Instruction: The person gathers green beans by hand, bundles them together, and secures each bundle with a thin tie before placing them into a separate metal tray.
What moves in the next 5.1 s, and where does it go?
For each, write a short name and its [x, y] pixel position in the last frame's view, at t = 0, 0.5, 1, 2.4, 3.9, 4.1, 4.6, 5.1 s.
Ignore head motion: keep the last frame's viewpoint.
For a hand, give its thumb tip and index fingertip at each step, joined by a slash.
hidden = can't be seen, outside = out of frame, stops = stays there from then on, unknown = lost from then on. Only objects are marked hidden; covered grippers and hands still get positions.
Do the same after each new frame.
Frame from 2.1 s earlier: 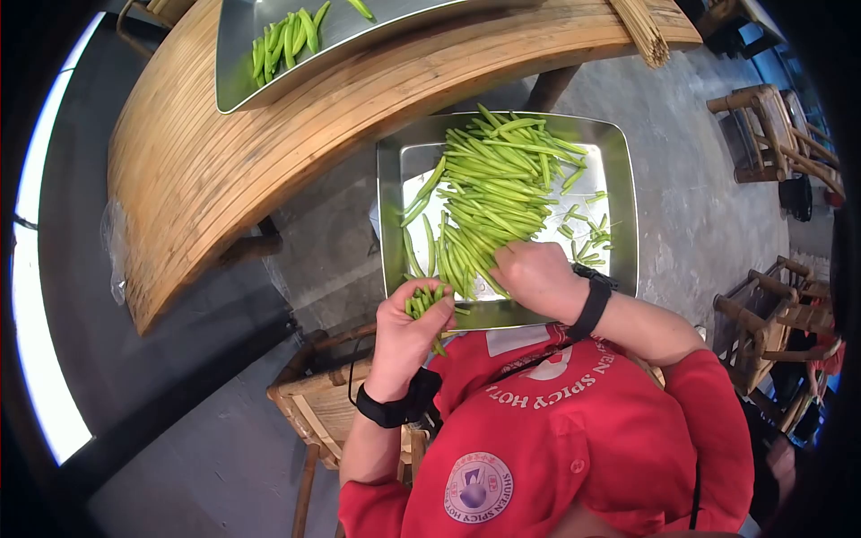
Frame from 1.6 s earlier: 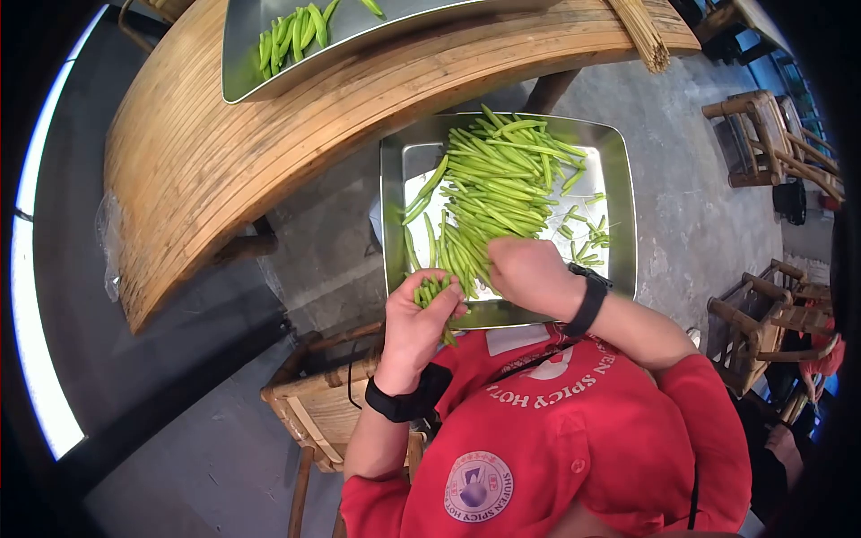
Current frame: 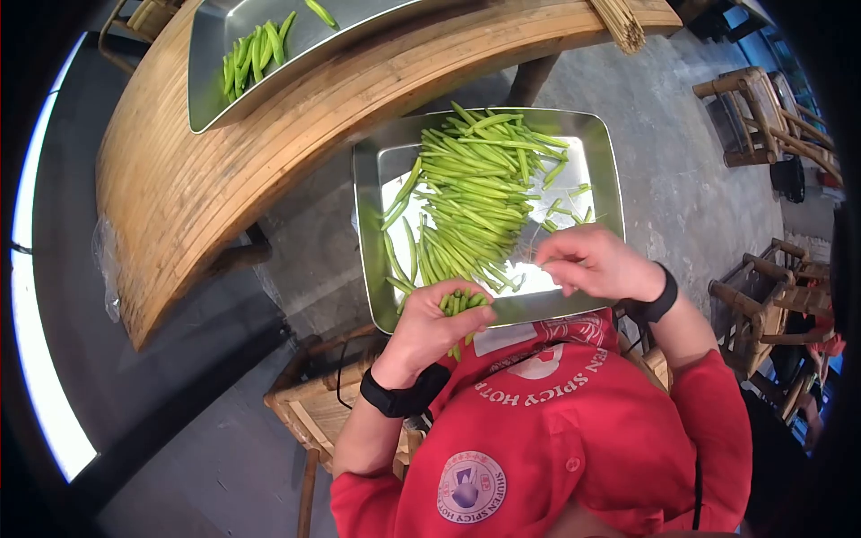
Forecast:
bunch of green beans: [461, 307] [433, 286] [463, 293] [471, 328] [406, 321] [397, 317] [408, 297] [476, 274]
left hand: [488, 313]/[490, 302] [458, 274]/[450, 264] [483, 298]/[481, 282] [491, 345]/[497, 327] [432, 325]/[434, 312] [422, 310]/[418, 301] [434, 293]/[432, 284] [474, 287]/[469, 269]
right hand: [550, 274]/[541, 271] [492, 237]/[503, 232] [497, 269]/[501, 252] [551, 300]/[544, 297] [584, 245]/[584, 241] [503, 267]/[496, 266] [500, 263]/[501, 257] [499, 274]/[499, 272]

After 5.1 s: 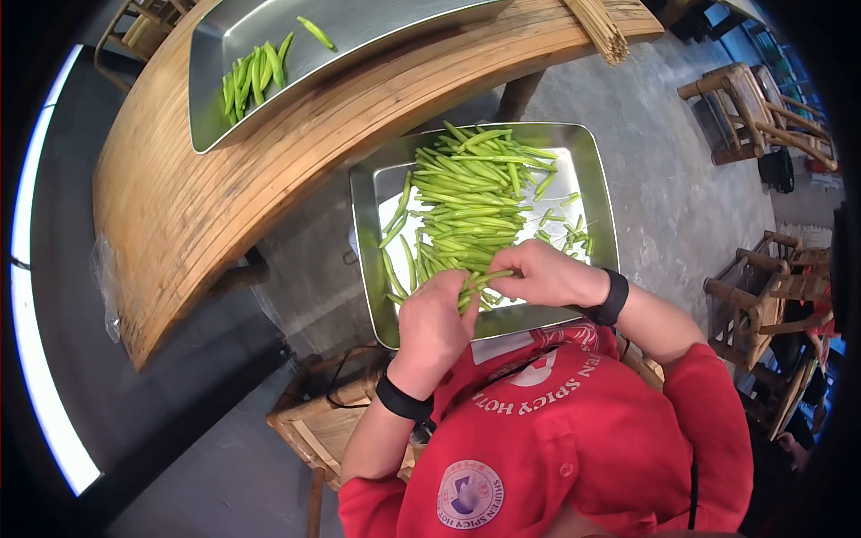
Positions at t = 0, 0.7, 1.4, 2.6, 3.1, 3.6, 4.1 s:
bunch of green beans: [474, 286] [473, 290] [446, 316] hidden hidden hidden [518, 293]
left hand: [472, 299]/[467, 282] [480, 298]/[472, 281] [467, 322]/[467, 312] unknown
right hand: [496, 286]/[496, 283] [501, 292]/[501, 288] [535, 270]/[523, 272] unknown

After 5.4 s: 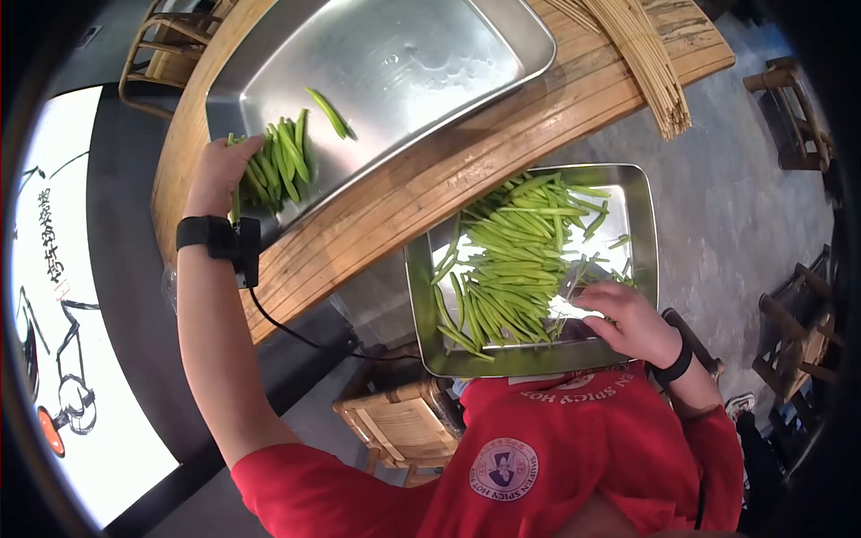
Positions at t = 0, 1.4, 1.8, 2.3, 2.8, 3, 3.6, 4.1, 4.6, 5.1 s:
bunch of green beans: hidden [500, 345] hidden hidden hidden hidden [524, 321] [534, 365] [516, 366] hidden
left hand: [260, 133]/[251, 151] [497, 348]/[496, 337] [527, 357]/[522, 351] [573, 350]/[564, 329] [537, 366]/[532, 364] [543, 373]/[543, 370] [515, 330]/[512, 319] [538, 371]/[536, 360] [519, 372]/[527, 366] [477, 319]/[458, 317]
right hand: [590, 323]/[578, 304] [537, 348]/[520, 334] [542, 359]/[539, 350] [563, 341]/[568, 333] [559, 383]/[561, 371] [577, 370]/[564, 363] [584, 335]/[572, 324] [557, 368]/[553, 359] [551, 363]/[543, 360] [588, 327]/[583, 314]

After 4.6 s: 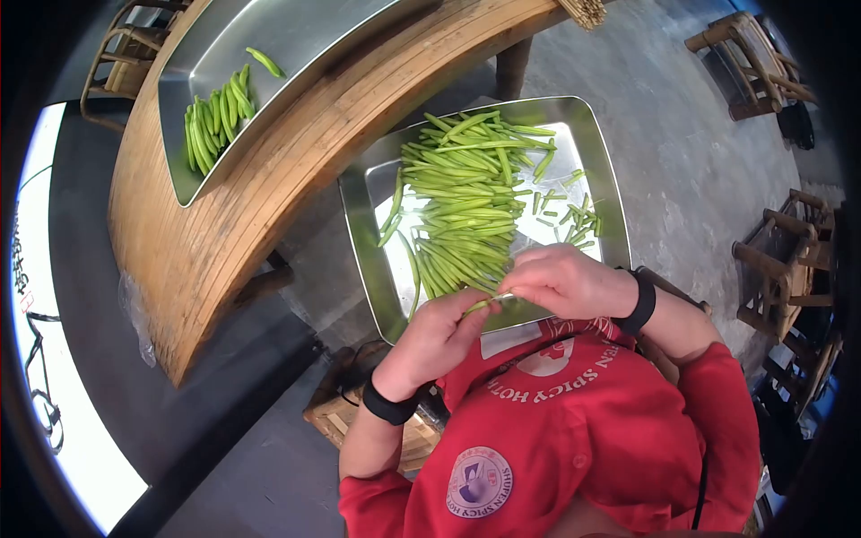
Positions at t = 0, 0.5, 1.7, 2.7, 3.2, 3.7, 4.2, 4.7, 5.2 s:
bunch of green beans: [480, 305] hidden [489, 274] [500, 317] [450, 303] [405, 288] [445, 323] [485, 318] [489, 300]
left hand: [485, 313]/[494, 307] [432, 277]/[411, 277] [502, 269]/[506, 258] [507, 323]/[506, 311] [406, 276]/[396, 279] [428, 278]/[425, 295] [465, 308]/[461, 298] [491, 319]/[485, 304] [498, 307]/[508, 298]
right hand: [519, 293]/[509, 292] [555, 253]/[546, 240] [517, 263]/[503, 255] [533, 311]/[532, 305] [575, 237]/[558, 223] [505, 301]/[493, 282] [507, 286]/[509, 284] [514, 309]/[510, 302] [520, 292]/[504, 287]

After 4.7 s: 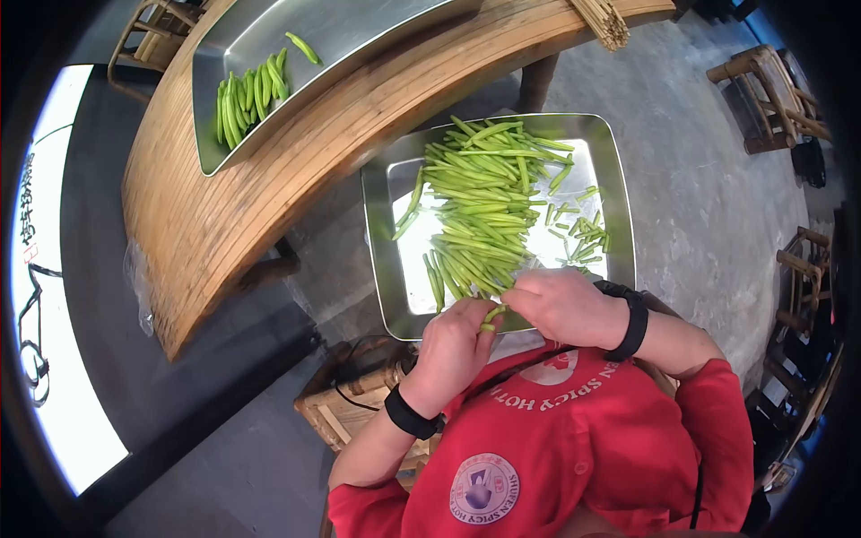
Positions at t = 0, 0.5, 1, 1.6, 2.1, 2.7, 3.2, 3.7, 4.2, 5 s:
bunch of green beans: [491, 319] [497, 300] [437, 305] [464, 315] [488, 325] [492, 293] [500, 299] [482, 303] [427, 286] [451, 299]
left hand: [497, 320]/[493, 305] [505, 309]/[515, 301] [451, 309]/[452, 302] [432, 279]/[419, 271] [504, 330]/[502, 318] [514, 291]/[513, 283] [519, 303]/[526, 300] [506, 303]/[511, 307] [438, 291]/[425, 291] [465, 307]/[467, 292]
right hand: [520, 312]/[517, 305] [528, 295]/[513, 288] [579, 264]/[566, 259] [562, 274]/[553, 259] [528, 319]/[520, 311] [517, 282]/[512, 272] [536, 281]/[530, 283] [559, 249]/[553, 236] [547, 271]/[552, 267] [520, 292]/[503, 276]

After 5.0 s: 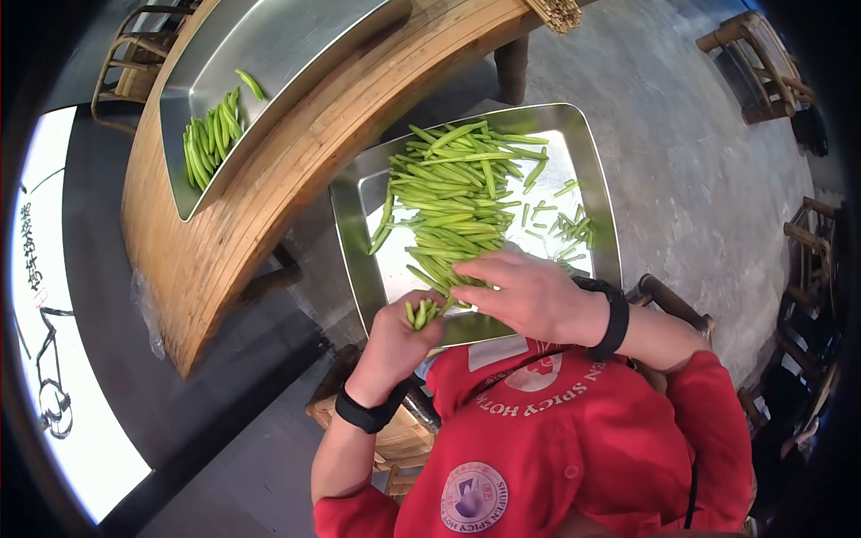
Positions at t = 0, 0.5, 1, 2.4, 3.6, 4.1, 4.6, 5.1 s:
bunch of green beans: [422, 313] [443, 297] [464, 266] [461, 281] [451, 290] [521, 300] [496, 280] [462, 298]
left hand: [436, 321]/[438, 305] [459, 300]/[451, 292] [480, 256]/[479, 253] [489, 283]/[487, 277] [476, 289]/[473, 285] [523, 304]/[522, 288] [516, 271]/[516, 259] [483, 300]/[490, 297]
right hand: [485, 307]/[465, 292] [482, 288]/[479, 281] [482, 243]/[483, 237] [502, 274]/[498, 268] [568, 247]/[566, 245] [553, 298]/[547, 291] [524, 260]/[519, 252] [550, 257]/[540, 257]

